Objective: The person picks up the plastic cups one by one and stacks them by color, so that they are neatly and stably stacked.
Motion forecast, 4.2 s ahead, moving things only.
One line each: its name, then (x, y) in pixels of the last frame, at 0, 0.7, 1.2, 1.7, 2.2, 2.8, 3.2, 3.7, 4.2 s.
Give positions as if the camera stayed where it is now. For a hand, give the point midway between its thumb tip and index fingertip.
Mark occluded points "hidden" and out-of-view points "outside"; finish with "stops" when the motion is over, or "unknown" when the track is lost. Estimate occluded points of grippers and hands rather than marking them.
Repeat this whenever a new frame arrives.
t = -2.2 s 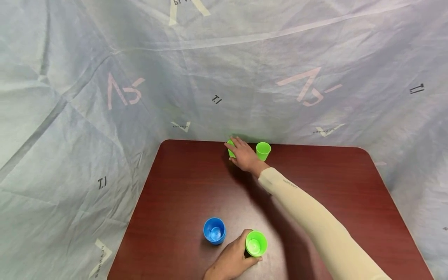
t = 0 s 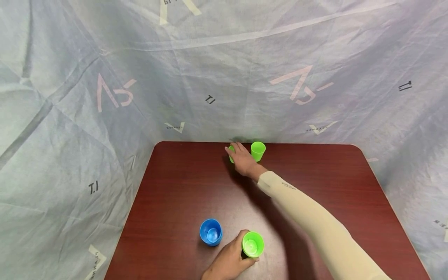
green plastic cup: (232, 154) (232, 160) (232, 160) (235, 162) (237, 168) (242, 175) (247, 183) (255, 205) (256, 224)
right hand: (231, 154) (230, 164) (235, 166) (240, 171) (243, 177) (249, 186) (253, 190) (249, 198) (249, 217)

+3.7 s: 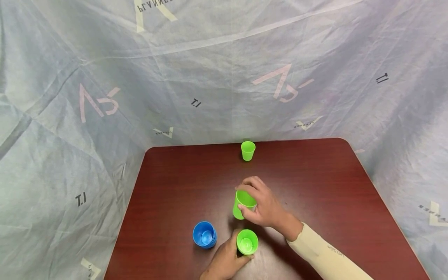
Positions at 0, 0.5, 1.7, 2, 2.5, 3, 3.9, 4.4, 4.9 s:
green plastic cup: (244, 205) (246, 223) (244, 237) (245, 239) (246, 243) stops
right hand: (237, 197) (239, 217) (239, 238) (239, 240) (237, 247) (237, 236) (243, 211) (245, 193) (244, 178)

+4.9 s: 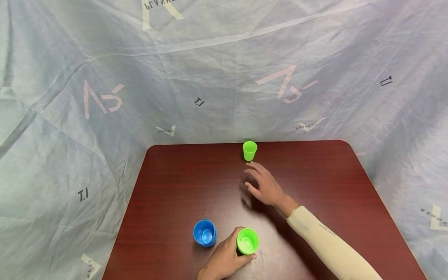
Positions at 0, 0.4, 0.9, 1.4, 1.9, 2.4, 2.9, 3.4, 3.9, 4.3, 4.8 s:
right hand: (246, 178) (246, 171) (246, 165) (246, 159) (245, 154) (245, 152) (244, 151) (245, 149) (242, 148) stops

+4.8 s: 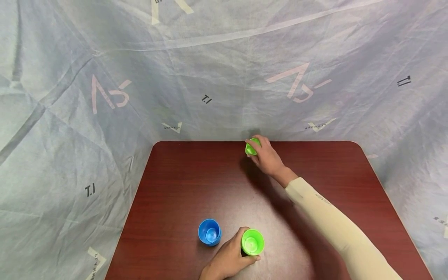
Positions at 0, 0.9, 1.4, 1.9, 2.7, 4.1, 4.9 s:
green plastic cup: (253, 147) (254, 153) (251, 159) (252, 163) (254, 172) (253, 203) (256, 217)
right hand: (248, 148) (251, 153) (253, 152) (254, 155) (255, 165) (254, 194) (255, 209)

